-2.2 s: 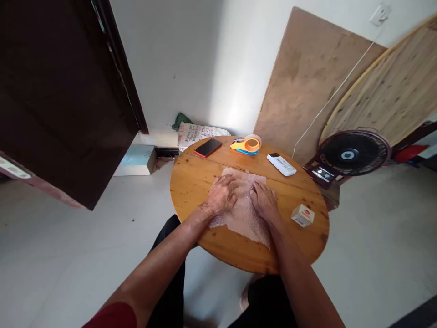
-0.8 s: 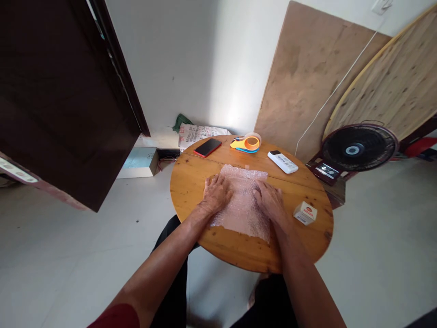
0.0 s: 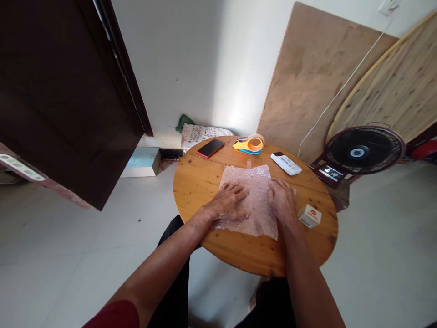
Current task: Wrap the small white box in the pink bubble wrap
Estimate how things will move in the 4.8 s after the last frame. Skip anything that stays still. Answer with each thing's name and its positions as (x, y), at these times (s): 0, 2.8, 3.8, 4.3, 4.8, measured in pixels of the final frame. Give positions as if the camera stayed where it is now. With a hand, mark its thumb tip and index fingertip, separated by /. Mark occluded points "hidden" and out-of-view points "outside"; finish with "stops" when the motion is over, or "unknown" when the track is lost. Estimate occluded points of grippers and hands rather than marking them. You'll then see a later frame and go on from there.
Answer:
pink bubble wrap sheet: (251, 200) (238, 198) (242, 198) stops
small white box with red logo: (309, 216) (249, 195) stops
left hand: (248, 217)/(249, 194) (244, 214)/(250, 189) (232, 194)/(241, 183) (232, 195)/(241, 183) (232, 192)/(235, 183)
right hand: (272, 189)/(267, 183) (242, 190)/(244, 188) (249, 202)/(247, 189) (250, 204)/(247, 188) (258, 193)/(255, 187)

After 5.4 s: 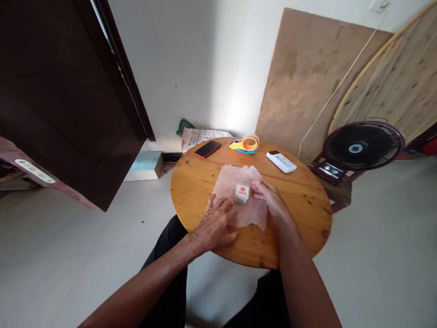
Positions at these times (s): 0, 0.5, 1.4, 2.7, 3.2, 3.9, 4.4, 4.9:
pink bubble wrap sheet: (239, 197) (243, 185) (243, 185) (236, 186) (237, 185) (241, 184) (242, 185) (245, 186)
left hand: (237, 230)/(239, 216) (234, 195)/(234, 198) (239, 188)/(237, 187) (224, 186)/(216, 177) (227, 188)/(217, 183) (232, 188)/(232, 189) (233, 189)/(231, 187) (241, 193)/(242, 196)
right hand: (255, 181)/(251, 185) (261, 181)/(253, 180) (252, 188)/(254, 184) (243, 191)/(242, 191) stops

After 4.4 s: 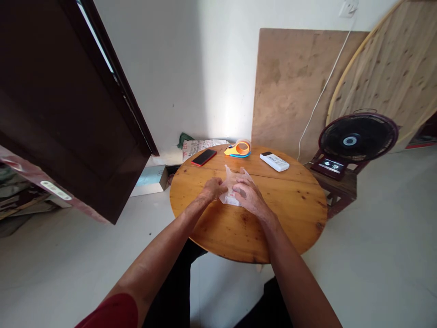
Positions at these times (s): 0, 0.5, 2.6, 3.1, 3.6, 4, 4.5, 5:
left hand: (226, 191)/(224, 189) (230, 193)/(232, 196) (231, 197)/(236, 194) (232, 197)/(236, 195) (232, 197)/(237, 193) (232, 197)/(237, 193) (229, 191)/(230, 192) (235, 192)/(231, 195)

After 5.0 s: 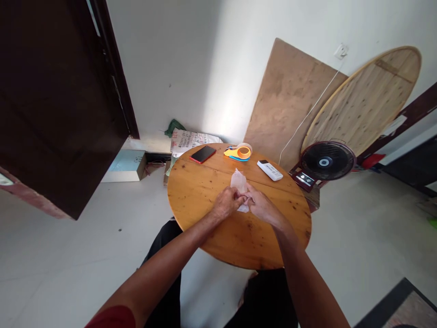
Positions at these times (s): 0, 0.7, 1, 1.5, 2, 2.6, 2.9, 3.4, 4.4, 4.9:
pink bubble wrap sheet: (241, 190) (241, 190) (242, 190) (241, 191) (241, 190) (241, 190) (242, 187) (244, 191) (242, 205) (242, 207)
left hand: (244, 199)/(239, 201) (240, 199)/(240, 199) (240, 199)/(241, 198) (241, 200)/(245, 199) (240, 199)/(245, 199) (241, 200)/(244, 200) (241, 199)/(245, 198) (240, 201)/(240, 193) (236, 205)/(240, 202) (235, 209)/(242, 201)
right hand: (247, 201)/(238, 187) (248, 180)/(245, 179) (247, 185)/(242, 183) (243, 185)/(240, 186) (241, 183)/(242, 185) (241, 183)/(245, 187) (244, 180)/(244, 180) (249, 189)/(248, 188) (250, 208)/(244, 205) (248, 212)/(242, 206)

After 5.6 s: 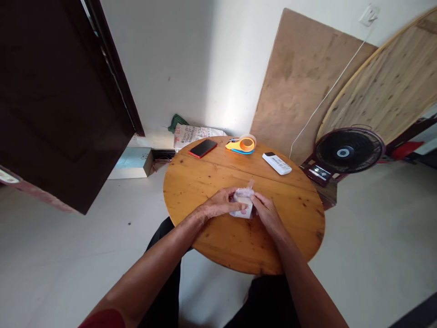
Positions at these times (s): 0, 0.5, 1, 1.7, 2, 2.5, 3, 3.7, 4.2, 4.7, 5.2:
left hand: (248, 205)/(249, 196) (247, 204)/(250, 194) (247, 201)/(245, 196) (248, 197)/(249, 193) (249, 199)/(248, 193) (247, 197)/(250, 195) (244, 194)/(248, 194) (240, 193)/(243, 187) (240, 193)/(244, 188) (240, 193)/(247, 188) (240, 193)/(247, 195)
right hand: (251, 196)/(249, 203) (246, 204)/(245, 193) (248, 203)/(244, 195) (250, 199)/(244, 200) (250, 198)/(243, 194) (250, 199)/(244, 191) (247, 204)/(243, 194) (246, 202)/(245, 198) (247, 202)/(245, 195) (246, 202)/(244, 197) (253, 201)/(248, 197)

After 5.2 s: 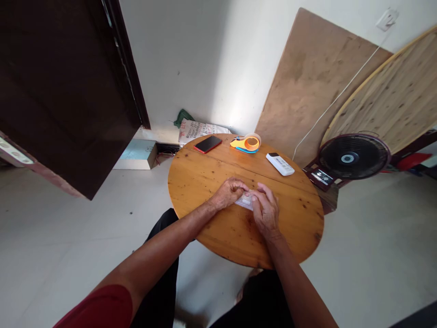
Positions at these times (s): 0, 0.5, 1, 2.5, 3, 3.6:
left hand: (243, 190)/(249, 191) (243, 190)/(249, 192) (243, 190)/(249, 191) (243, 189)/(242, 185) (242, 190)/(241, 184) (248, 199)/(243, 187)
right hand: (255, 198)/(250, 193) (256, 199)/(251, 193) (253, 200)/(249, 195) (256, 198)/(257, 189) (255, 187)/(256, 182) (251, 187)/(250, 185)

